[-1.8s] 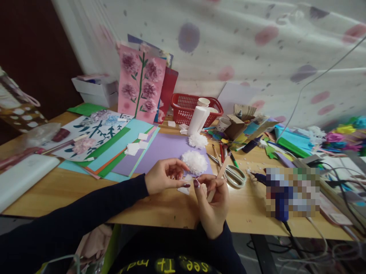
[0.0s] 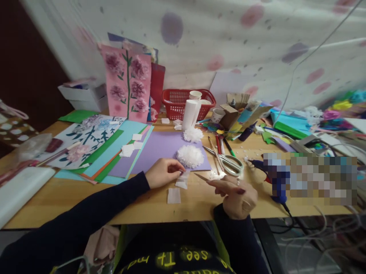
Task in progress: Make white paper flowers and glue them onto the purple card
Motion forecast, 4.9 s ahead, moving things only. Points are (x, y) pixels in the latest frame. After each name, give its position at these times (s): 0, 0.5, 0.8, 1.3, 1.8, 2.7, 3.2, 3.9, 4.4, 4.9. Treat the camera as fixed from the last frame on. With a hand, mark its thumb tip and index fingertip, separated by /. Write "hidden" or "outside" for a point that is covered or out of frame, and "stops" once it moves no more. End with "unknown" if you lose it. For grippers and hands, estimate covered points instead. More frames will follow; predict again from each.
wooden craft stick: (208, 180) (211, 173) (208, 174) (206, 171) (208, 170) (213, 170) (211, 169) (210, 168) (219, 167) (214, 175)
white tissue square: (185, 173) (193, 170) (192, 169) (191, 170) (192, 169) hidden hidden hidden hidden hidden
left hand: (179, 173)/(184, 172) (190, 169)/(195, 169) (185, 167)/(187, 164) (183, 170)/(177, 151) (182, 169)/(177, 151) (187, 163)/(189, 147) (182, 162)/(189, 145) (181, 163)/(186, 140) (196, 160)/(198, 151) (194, 154)/(194, 153)
right hand: (238, 188)/(208, 182) (213, 175)/(201, 178) (211, 172)/(201, 177) (208, 170)/(201, 176) (207, 168)/(198, 173) (227, 163)/(207, 168) (210, 165)/(199, 169) (219, 164)/(203, 167) (233, 162)/(213, 163) (228, 163)/(212, 173)

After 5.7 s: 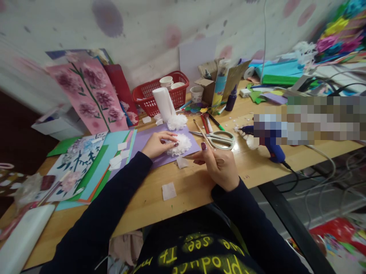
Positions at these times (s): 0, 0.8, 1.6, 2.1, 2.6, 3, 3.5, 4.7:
wooden craft stick: (196, 158) (192, 152) (189, 153) (185, 171) (180, 178) (179, 175) (175, 179) (182, 157)
white tissue square: (182, 162) (179, 152) (178, 152) hidden hidden hidden hidden hidden
white tissue square: (169, 191) (169, 191) (169, 191) (169, 191) (169, 191) (169, 191) (166, 179) (175, 156)
right hand: (202, 148)/(191, 157) (192, 150)/(188, 154) (188, 151)/(185, 156) (196, 155)/(186, 171) (191, 162)/(182, 179) (189, 165)/(180, 176) (181, 170)/(175, 182) (181, 155)/(182, 161)

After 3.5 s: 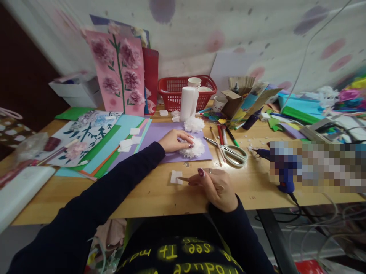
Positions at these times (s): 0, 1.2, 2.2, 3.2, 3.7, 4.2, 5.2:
wooden craft stick: (190, 180) (197, 161) (228, 158) (231, 147) (240, 151) (228, 155) (241, 153)
purple card with white paper flowers: (175, 142) (175, 142) (175, 142) (175, 142) (170, 148) (170, 166) (167, 171)
white tissue square: (177, 177) (188, 157) hidden hidden hidden hidden hidden
left hand: (191, 146)/(194, 145) (192, 147)/(193, 145) (190, 169)/(195, 159) (169, 130)/(165, 122) (173, 135)/(168, 127) (176, 150)/(165, 134) (164, 141)/(168, 138)
right hand: (199, 173)/(187, 183) (199, 158)/(195, 164) (258, 155)/(229, 157) (221, 145)/(218, 146) (229, 144)/(224, 150) (224, 152)/(219, 157) (238, 144)/(230, 143)

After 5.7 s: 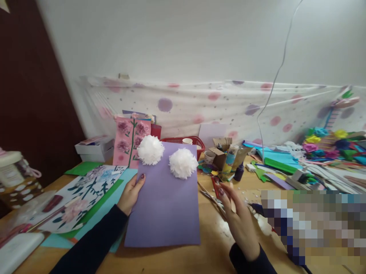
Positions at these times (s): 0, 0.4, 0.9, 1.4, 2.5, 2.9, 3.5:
wooden craft stick: (231, 201) (226, 194) (220, 186) (216, 176) hidden (225, 183) (221, 180)
purple card with white paper flowers: (165, 194) (173, 178) (185, 173) hidden (176, 202) (183, 173) (179, 168)
left hand: (147, 176)/(149, 172) (149, 165)/(151, 165) (165, 157)/(161, 149) unknown
right hand: (220, 192)/(217, 186) (197, 179)/(192, 177) (202, 175)/(200, 174) (210, 173)/(205, 172) (202, 185)/(195, 180) (205, 178)/(204, 170) (202, 173)/(202, 169)

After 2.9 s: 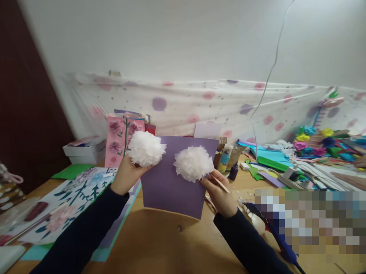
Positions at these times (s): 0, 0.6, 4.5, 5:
wooden craft stick: (220, 183) (215, 181) (202, 220) (202, 220)
purple card with white paper flowers: (176, 175) (172, 171) (169, 239) (169, 239)
left hand: (159, 164)/(153, 152) (151, 156)/(146, 145) (160, 206)/(160, 192) (156, 200)/(155, 182)

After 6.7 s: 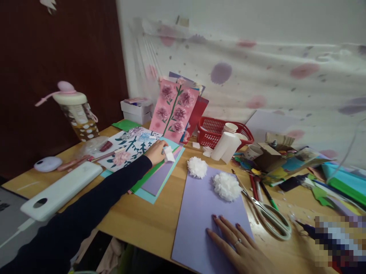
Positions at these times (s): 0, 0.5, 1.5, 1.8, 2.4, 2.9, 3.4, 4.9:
left hand: (164, 154)/(170, 149) (170, 173)/(167, 173) (147, 154)/(147, 150) (157, 156)/(162, 156) (153, 180)/(154, 173) (155, 162)/(153, 163) (157, 164)/(156, 160) (159, 172)/(171, 162)
right hand: (232, 256)/(208, 231) (228, 268)/(212, 233) (160, 175)/(159, 177) (164, 163)/(165, 165) (165, 175)/(165, 178) (164, 177)/(164, 174) (164, 164)/(166, 165) (178, 164)/(181, 167)

